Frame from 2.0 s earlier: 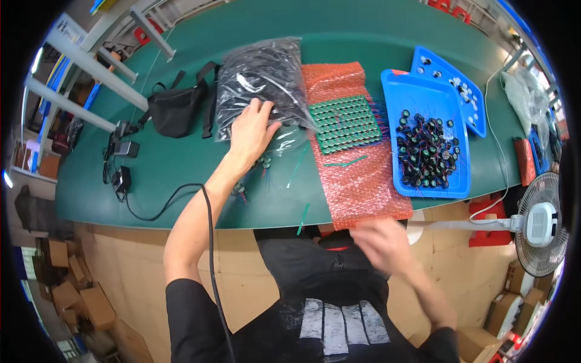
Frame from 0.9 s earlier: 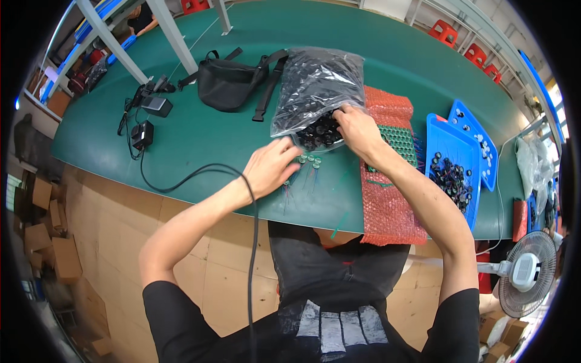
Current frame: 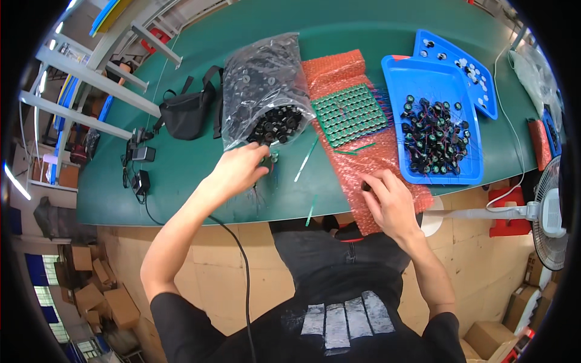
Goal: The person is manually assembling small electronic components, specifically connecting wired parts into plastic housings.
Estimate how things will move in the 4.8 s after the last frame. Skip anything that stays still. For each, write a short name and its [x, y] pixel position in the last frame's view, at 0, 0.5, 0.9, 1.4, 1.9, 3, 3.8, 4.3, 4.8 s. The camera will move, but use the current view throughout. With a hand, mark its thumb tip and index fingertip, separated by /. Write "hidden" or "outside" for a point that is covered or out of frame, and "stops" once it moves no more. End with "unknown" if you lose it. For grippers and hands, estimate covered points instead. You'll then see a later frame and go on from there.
branched piece of wired circuit board panel: [268, 162] [270, 163] [251, 173] [302, 155] [279, 195] [237, 168] stops
round black plastic housing: [366, 186] [367, 177] [367, 170] [367, 170] [367, 170] [376, 188] [375, 213] [373, 230] [370, 228]
small round wired circuit board: hidden hidden hidden hidden [335, 131] [390, 239] [366, 234] [382, 233] [377, 232]
left hand: [265, 171]/[263, 158] [267, 171]/[268, 159] [255, 173]/[248, 160] [312, 158]/[294, 142] [296, 181]/[304, 159] [371, 200]/[373, 186] [282, 305]/[281, 302] [370, 243]/[370, 225] [370, 241]/[364, 228]
right hand: [368, 193]/[367, 176] [375, 193]/[372, 170] [359, 260]/[359, 248] [314, 158]/[313, 145] [337, 135]/[329, 129] [389, 246]/[392, 235] [368, 242]/[369, 233] [377, 241]/[385, 231] [372, 244]/[379, 233]

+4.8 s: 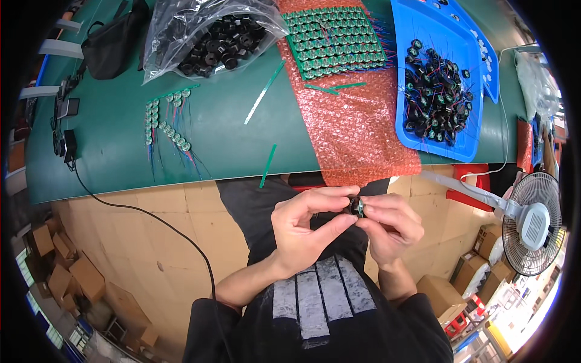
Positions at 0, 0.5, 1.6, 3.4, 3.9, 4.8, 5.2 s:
round black plastic housing: [355, 206] [352, 207] [344, 191] [354, 204] hidden hidden hidden
small round wired circuit board: [360, 208] [355, 209] [344, 190] hidden hidden hidden hidden
small round wired circuit board: hidden hidden [361, 101] [361, 101] [361, 101] [347, 176] [340, 209]
left hand: [350, 219]/[345, 203] [346, 219]/[343, 204] [337, 191]/[325, 175] [354, 204]/[361, 193] [265, 244]/[264, 244] [213, 75]/[209, 61] [207, 82]/[213, 74]
right hand: [350, 220]/[363, 209] [348, 218]/[359, 208] [349, 198]/[351, 179] [357, 205]/[356, 188] [429, 122]/[436, 101] [359, 170]/[359, 164] [336, 209]/[341, 202]

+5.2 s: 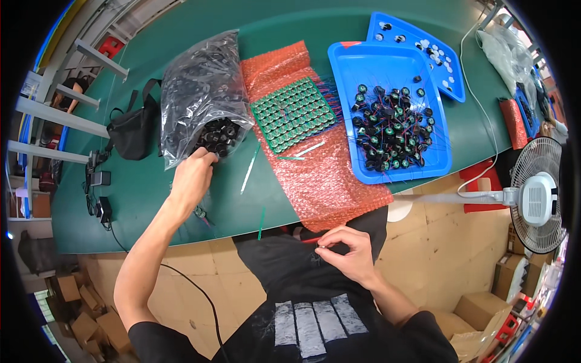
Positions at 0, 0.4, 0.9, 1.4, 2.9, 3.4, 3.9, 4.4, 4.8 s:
round black plastic housing: hidden [170, 260] [263, 291] [321, 255] [326, 248] [329, 245] [331, 243] [336, 233] [337, 240]
left hand: [209, 166]/[212, 160] [171, 266]/[159, 255] [254, 294]/[259, 289] [314, 254]/[326, 245] [325, 250]/[332, 239] [326, 247]/[333, 242] [325, 243]/[334, 236] [329, 236]/[339, 227] [337, 251]/[327, 222]
right hand: [320, 249]/[322, 242] [308, 252]/[305, 243] [281, 288]/[272, 282] [323, 257]/[320, 245] [333, 254]/[328, 238] [326, 255]/[321, 232] [332, 249]/[322, 235] [340, 236]/[332, 223] [343, 244]/[348, 220]

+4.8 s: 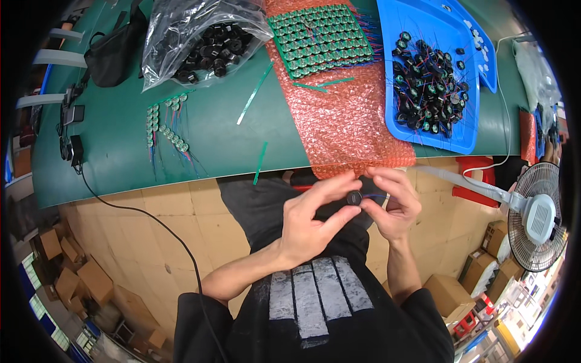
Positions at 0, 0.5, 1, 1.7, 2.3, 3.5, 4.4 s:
short strip of round wired circuit boards: [174, 139] [174, 139] [174, 139] [174, 139] [174, 139] [358, 202] [346, 201]
round black plastic housing: hidden hidden hidden hidden [109, 185] [345, 200] [333, 199]
left hand: [352, 210]/[348, 173] [358, 210]/[354, 169] [231, 264]/[232, 259] [228, 79]/[235, 59] [109, 189]/[105, 178] [346, 208]/[349, 184] [330, 211]/[325, 197]
right hand: [357, 203]/[371, 176] [358, 202]/[362, 191] [466, 101]/[471, 76] [350, 171]/[344, 161] [209, 164]/[201, 137] [356, 204]/[354, 196] [345, 201]/[341, 199]

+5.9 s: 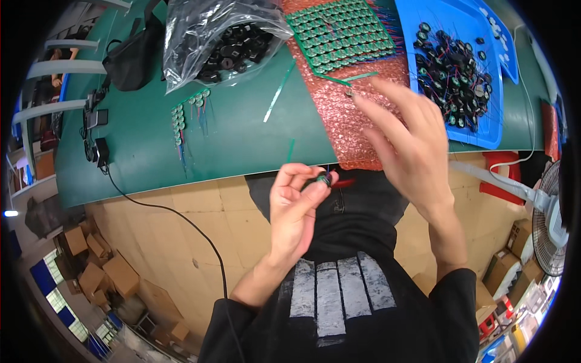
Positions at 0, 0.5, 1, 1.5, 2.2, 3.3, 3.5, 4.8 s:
short strip of round wired circuit boards: [350, 93] [365, 102] stops
round black plastic housing: [322, 181] [368, 204] [368, 197] [368, 203] [382, 204] [374, 195] [370, 195] [421, 170]
left hand: [321, 185]/[309, 168] [370, 209]/[375, 196] [366, 201]/[372, 195] [365, 202]/[372, 200] [381, 212]/[377, 189] [372, 200]/[378, 186] [368, 196]/[375, 188] [378, 199]/[374, 160]
right hand: [377, 128]/[369, 101] [374, 211]/[371, 188] [365, 211]/[362, 185] [366, 214]/[363, 192] [384, 203]/[392, 183] [374, 204]/[378, 184] [371, 204]/[372, 186] [418, 175]/[426, 159]

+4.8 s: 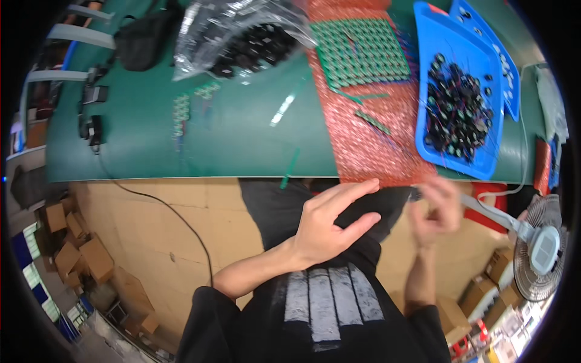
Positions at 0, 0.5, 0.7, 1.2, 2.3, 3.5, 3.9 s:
short strip of round wired circuit boards: [373, 123] [373, 123] [363, 117] [384, 129] [365, 206] [367, 167] [380, 121]
round black plastic housing: hidden hidden hidden [261, 103] [353, 205] [302, 177] [356, 207]
left hand: [372, 217]/[375, 179] [246, 66]/[245, 51] [247, 66]/[248, 60] [258, 109]/[258, 90] [346, 214]/[355, 190] [303, 183]/[297, 164] [354, 209]/[359, 191]
right hand: [411, 198]/[422, 184] [376, 159]/[377, 138] [370, 136]/[370, 117] [386, 136]/[390, 128] [369, 216]/[370, 204] [386, 188]/[374, 168] [356, 217]/[360, 194]

